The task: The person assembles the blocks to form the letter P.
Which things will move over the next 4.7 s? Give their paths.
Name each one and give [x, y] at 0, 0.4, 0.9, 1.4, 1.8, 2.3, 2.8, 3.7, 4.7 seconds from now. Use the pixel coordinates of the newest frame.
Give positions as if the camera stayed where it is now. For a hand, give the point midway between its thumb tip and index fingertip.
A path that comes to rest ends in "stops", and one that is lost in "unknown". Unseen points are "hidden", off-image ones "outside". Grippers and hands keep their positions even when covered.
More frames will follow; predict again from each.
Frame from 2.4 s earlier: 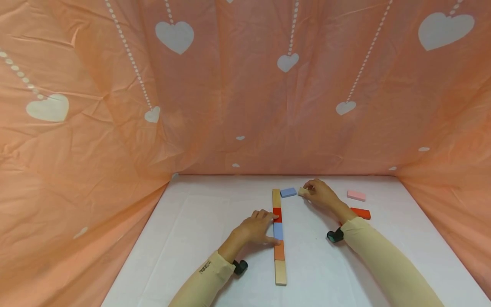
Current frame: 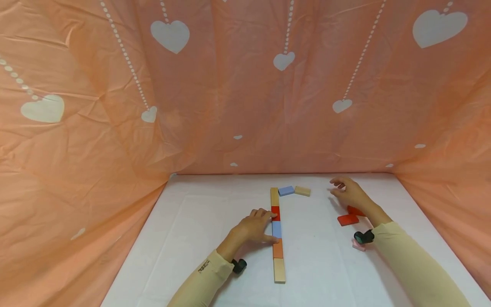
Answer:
long pink block: [353, 192] [353, 192] [353, 191] [353, 193] [351, 194] [349, 194] [345, 193] [324, 198] [316, 201]
right hand: [326, 188] [340, 188] [346, 190] [347, 195] [347, 196] [345, 196] [339, 194] [319, 198] [310, 202]

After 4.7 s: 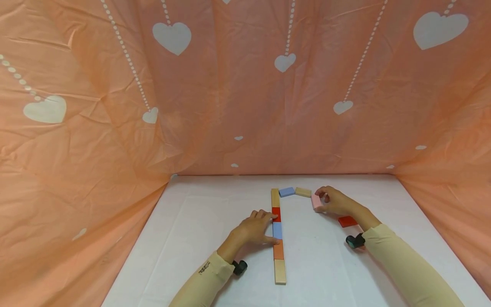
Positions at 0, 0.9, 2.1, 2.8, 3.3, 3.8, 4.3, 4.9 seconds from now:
right hand: [311, 203] [311, 201] [339, 217] [343, 225] [346, 225] [350, 230] [352, 242] [355, 246]

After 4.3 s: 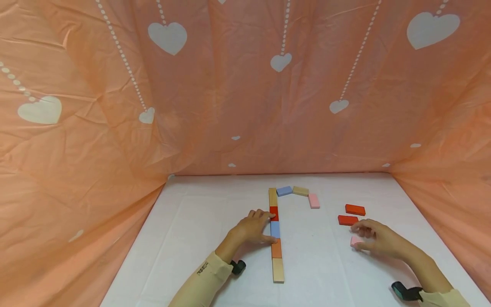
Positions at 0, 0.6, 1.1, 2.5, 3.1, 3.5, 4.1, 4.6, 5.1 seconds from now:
small pink square block: [356, 242] [356, 241] [346, 236] [301, 218] [287, 217] [283, 218] stops
right hand: [348, 240] [351, 244] [342, 238] [296, 220] [282, 220] [278, 219] [278, 219] [283, 220] [303, 218]

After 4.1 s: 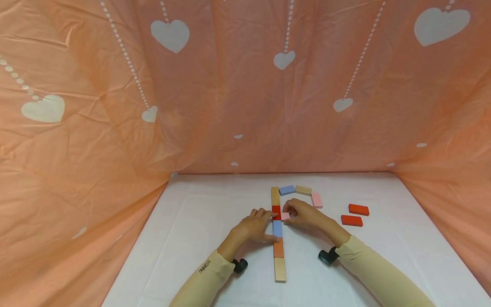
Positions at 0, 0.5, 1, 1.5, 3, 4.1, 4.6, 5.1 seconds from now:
red block: [351, 220] [351, 220] [351, 220] [351, 220] [352, 219] [317, 216] [306, 214] [300, 215]
right hand: [280, 219] [286, 219] [305, 217] [326, 217] [343, 222] [309, 217] [298, 217] [292, 218]

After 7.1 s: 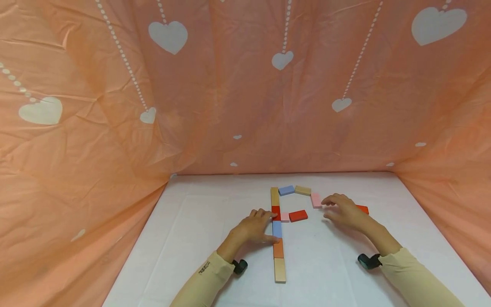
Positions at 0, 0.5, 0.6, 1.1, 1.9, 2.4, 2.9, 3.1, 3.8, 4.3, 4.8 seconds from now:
orange-red block: [363, 209] [363, 209] [363, 209] [359, 209] [356, 209] [342, 210] [326, 212] [321, 212] [316, 212] stops
right hand: [319, 210] [338, 209] [341, 208] [350, 211] [349, 211] [334, 212] [318, 213] [314, 214] [307, 214] stops

